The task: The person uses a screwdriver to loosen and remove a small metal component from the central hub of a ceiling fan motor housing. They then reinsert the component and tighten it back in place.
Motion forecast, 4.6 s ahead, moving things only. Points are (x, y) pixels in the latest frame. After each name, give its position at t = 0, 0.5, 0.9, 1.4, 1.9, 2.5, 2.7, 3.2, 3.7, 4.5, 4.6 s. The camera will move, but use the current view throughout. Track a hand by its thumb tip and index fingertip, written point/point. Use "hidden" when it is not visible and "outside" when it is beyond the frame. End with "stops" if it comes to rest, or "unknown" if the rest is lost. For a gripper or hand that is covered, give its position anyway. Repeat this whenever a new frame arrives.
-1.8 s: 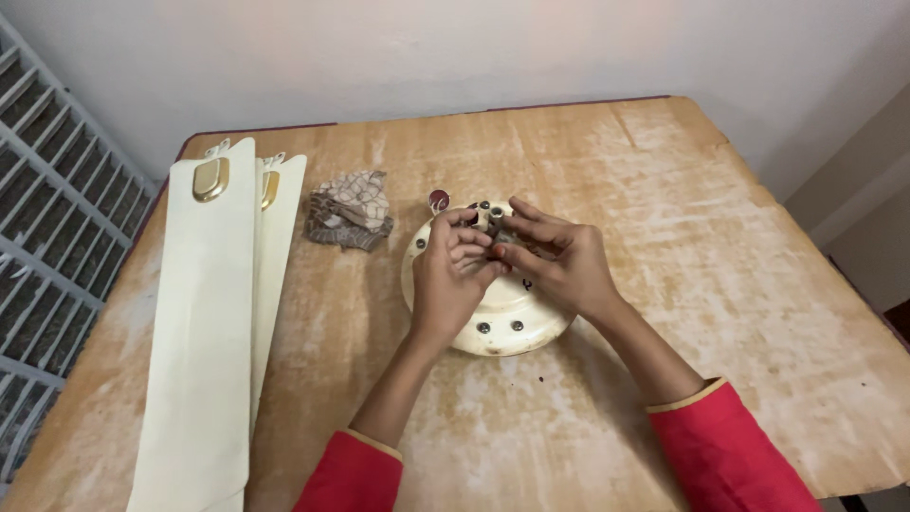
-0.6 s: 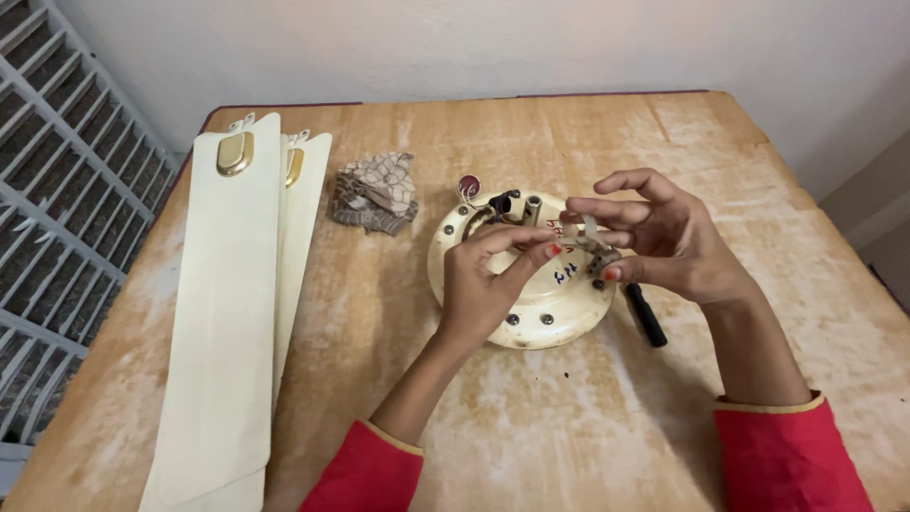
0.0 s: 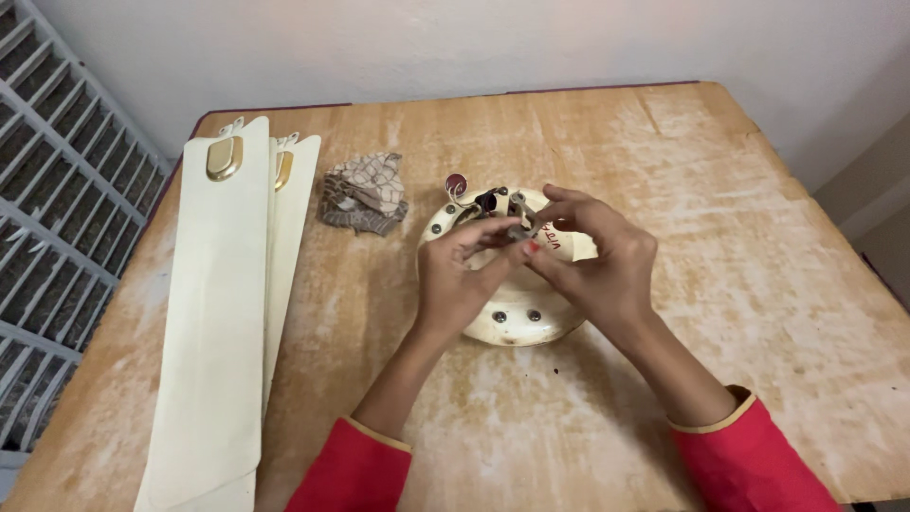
small gray connector block with ring bracket: (522, 229) (514, 234) (514, 223) (516, 221) (535, 226) (532, 230) (533, 228) (522, 234) (525, 242) (565, 195) (562, 198)
left hand: (525, 246)/(520, 220) (497, 226)/(505, 219) (512, 244)/(504, 211) (517, 243)/(504, 215) (519, 253)/(528, 231) (508, 251)/(519, 224) (510, 252)/(523, 228) (524, 258)/(526, 225) (526, 259)/(525, 222) (528, 217)/(511, 193) (525, 223)/(519, 196)
right hand: (526, 241)/(541, 220) (535, 238)/(533, 209) (537, 234)/(541, 212) (540, 238)/(534, 227) (552, 233)/(553, 218) (550, 235)/(542, 225) (548, 237)/(540, 226) (555, 241)/(532, 219) (556, 247)/(549, 236) (567, 208)/(575, 205) (565, 209)/(573, 206)

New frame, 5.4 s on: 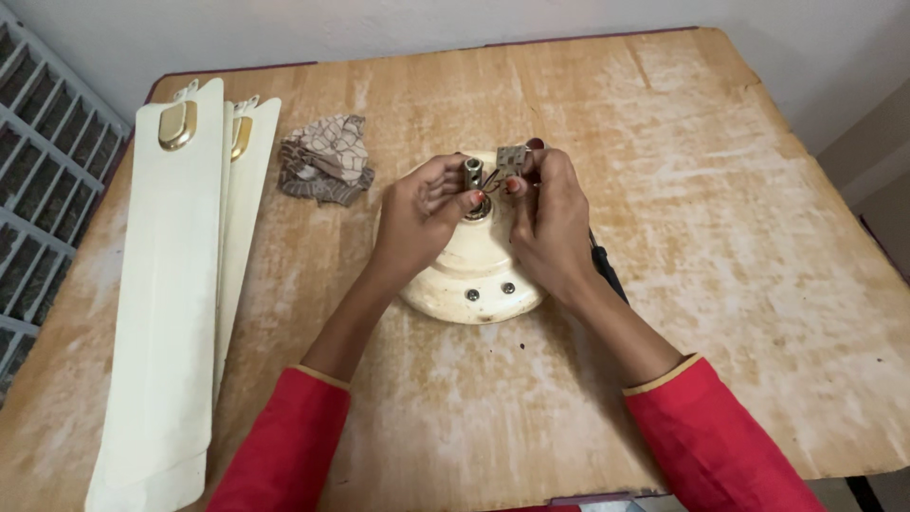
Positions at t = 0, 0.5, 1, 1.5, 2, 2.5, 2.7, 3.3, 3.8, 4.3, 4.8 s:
small gray connector block with ring bracket: (510, 161) (511, 160) (544, 139) (580, 124) (522, 157) (523, 153) (523, 155) (516, 155) (518, 153) (502, 165) (516, 167)
round cream fan motor housing: (472, 240) (471, 241) (471, 241) (472, 244) (473, 246) (470, 244) (471, 249) (472, 262) stops
gray cylindrical capacitor with red top: (535, 146) (534, 148) (540, 156) (546, 165) hidden hidden hidden hidden hidden hidden hidden
left hand: (475, 197)/(474, 163) (475, 196)/(471, 163) (480, 194)/(467, 167) (486, 194)/(460, 180) (485, 195)/(476, 168) (476, 193)/(476, 173) (476, 203)/(484, 186) (471, 214)/(455, 184) (465, 208)/(470, 183) (474, 202)/(465, 184) (466, 204)/(475, 185)
right hand: (521, 179)/(530, 173) (517, 177)/(526, 169) (542, 154)/(550, 154) (575, 137)/(589, 137) (528, 175)/(539, 168) (528, 172)/(538, 164) (528, 172)/(537, 163) (521, 173)/(533, 167) (524, 173)/(533, 165) (512, 186)/(517, 187) (524, 181)/(537, 178)

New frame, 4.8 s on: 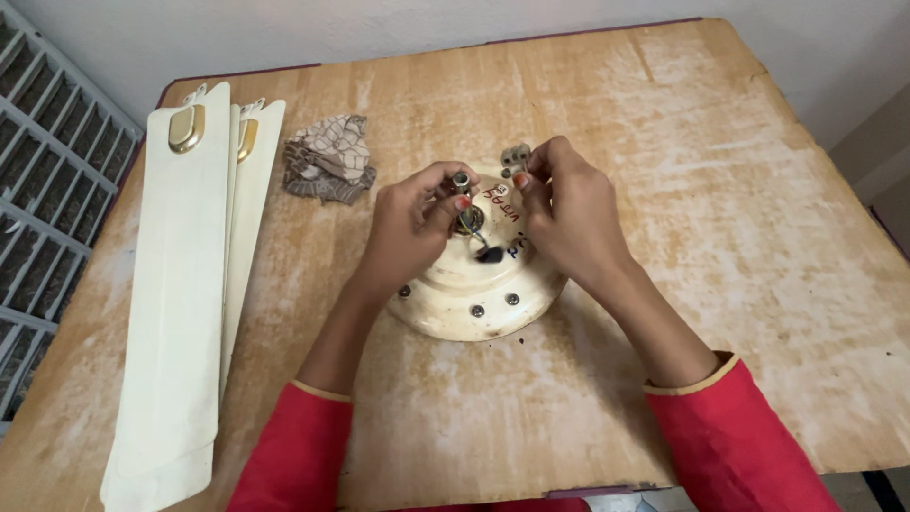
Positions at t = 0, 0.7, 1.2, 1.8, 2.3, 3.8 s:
small gray connector block with ring bracket: (515, 159) (500, 169) (497, 171) (494, 178) (468, 225) (473, 212)
gray cylindrical capacitor with red top: hidden (467, 346) (460, 351) (390, 315) (389, 315) (341, 254)
right hand: (523, 173)/(536, 170) (507, 191)/(523, 181) (505, 193)/(519, 183) (515, 194)/(516, 176) (514, 236)/(494, 222) (500, 219)/(476, 207)

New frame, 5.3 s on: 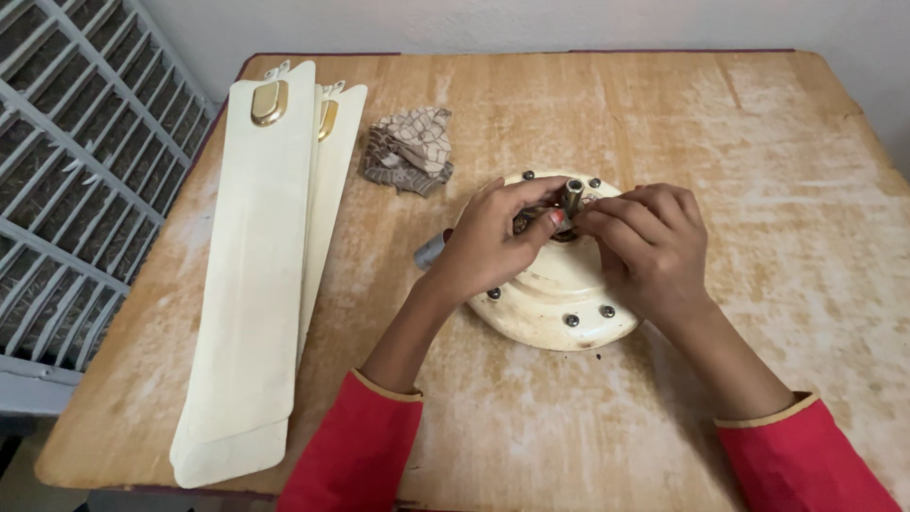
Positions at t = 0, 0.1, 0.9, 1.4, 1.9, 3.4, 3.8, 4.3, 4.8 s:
small gray connector block with ring bracket: (564, 223) (566, 224) (571, 220) (565, 212) (563, 202) (569, 190) stops
black-handled screwdriver: (714, 295) (714, 295) (714, 295) (714, 295) (714, 295) (714, 295) (714, 295) (689, 280) (753, 221)
round cream fan motor housing: (557, 263) (559, 262) (560, 261) (561, 260) (554, 250) (556, 237) stops
left hand: (560, 216)/(568, 183) (562, 219)/(567, 186) (562, 211)/(563, 187) (565, 226)/(563, 187) (551, 212)/(553, 173) (563, 206)/(555, 174) (562, 206)/(553, 175) stops
right hand: (596, 228)/(584, 222) (597, 229)/(583, 221) (606, 214)/(592, 199) (598, 213)/(592, 201) (593, 208)/(592, 189) (581, 203)/(586, 198) (665, 189)/(679, 167) (678, 297)/(699, 284) (772, 216)/(766, 212)

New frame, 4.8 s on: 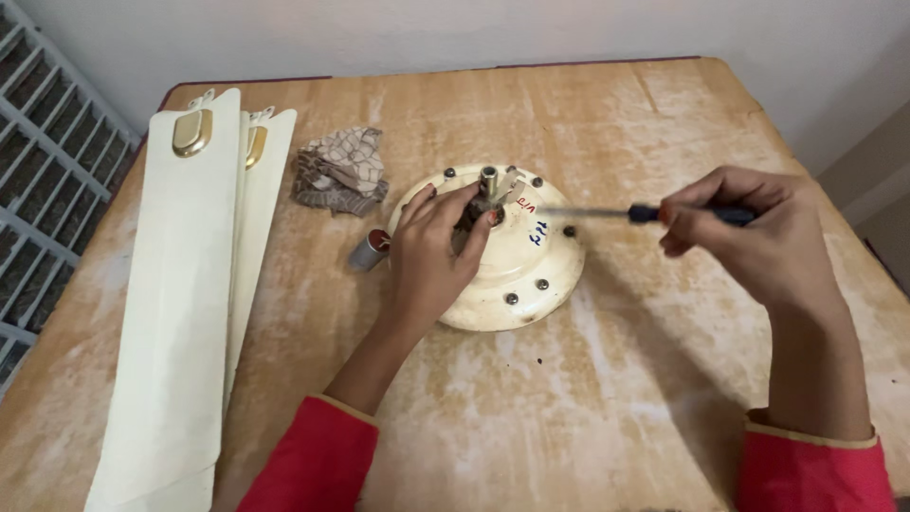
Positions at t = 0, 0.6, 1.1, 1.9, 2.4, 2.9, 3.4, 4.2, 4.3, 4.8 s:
black-handled screwdriver: (651, 213) (604, 228) (595, 231) (594, 232) (588, 238) (585, 248) (643, 197) (634, 257) (633, 265) (633, 265)
right hand: (679, 208)/(673, 205) (612, 241)/(626, 231) (602, 241)/(617, 231) (598, 242)/(616, 234) (590, 246)/(611, 240) (578, 256)/(589, 248) (632, 201)/(647, 190) (560, 214)/(559, 199) (524, 223)/(522, 204) (509, 213)/(514, 196)

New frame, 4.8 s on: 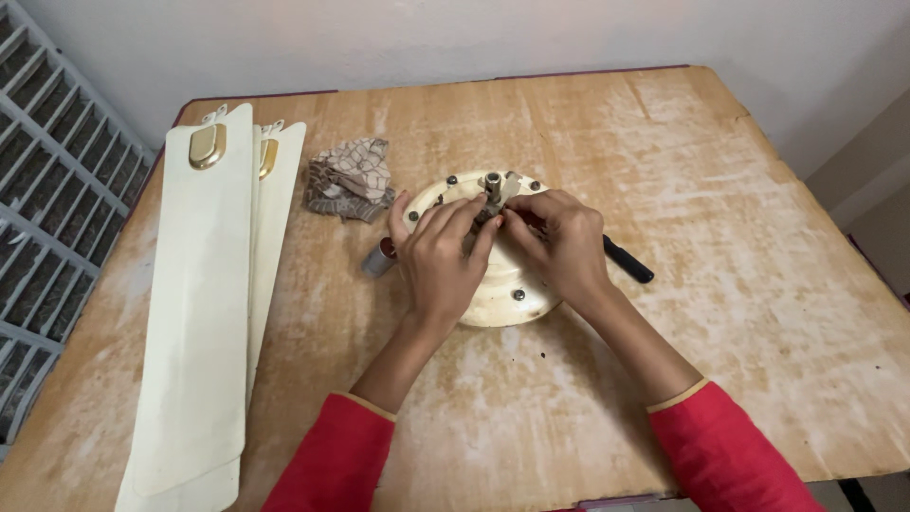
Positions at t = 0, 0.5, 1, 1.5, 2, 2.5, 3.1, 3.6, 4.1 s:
small gray connector block with ring bracket: (493, 205) (494, 207) (507, 208) (512, 209) (542, 233) (539, 232) (534, 233) (513, 223) (488, 229)
black-handled screwdriver: (610, 249) (610, 249) (610, 249) (610, 249) (610, 249) (610, 245) (610, 242) (663, 182) (644, 195)
left hand: (494, 219)/(481, 201) (492, 220)/(483, 200) (501, 225)/(492, 198) (504, 228)/(490, 201) (531, 248)/(529, 216) (539, 256)/(526, 203) (532, 256)/(521, 215) (510, 247)/(507, 196) (486, 253)/(486, 205)
right hand: (511, 218)/(516, 202) (508, 223)/(512, 207) (521, 219)/(526, 205) (597, 239)/(605, 237) (602, 199)/(599, 204) (570, 214)/(550, 254) (606, 248)/(615, 243) (661, 204)/(680, 181) (693, 182)/(680, 169)

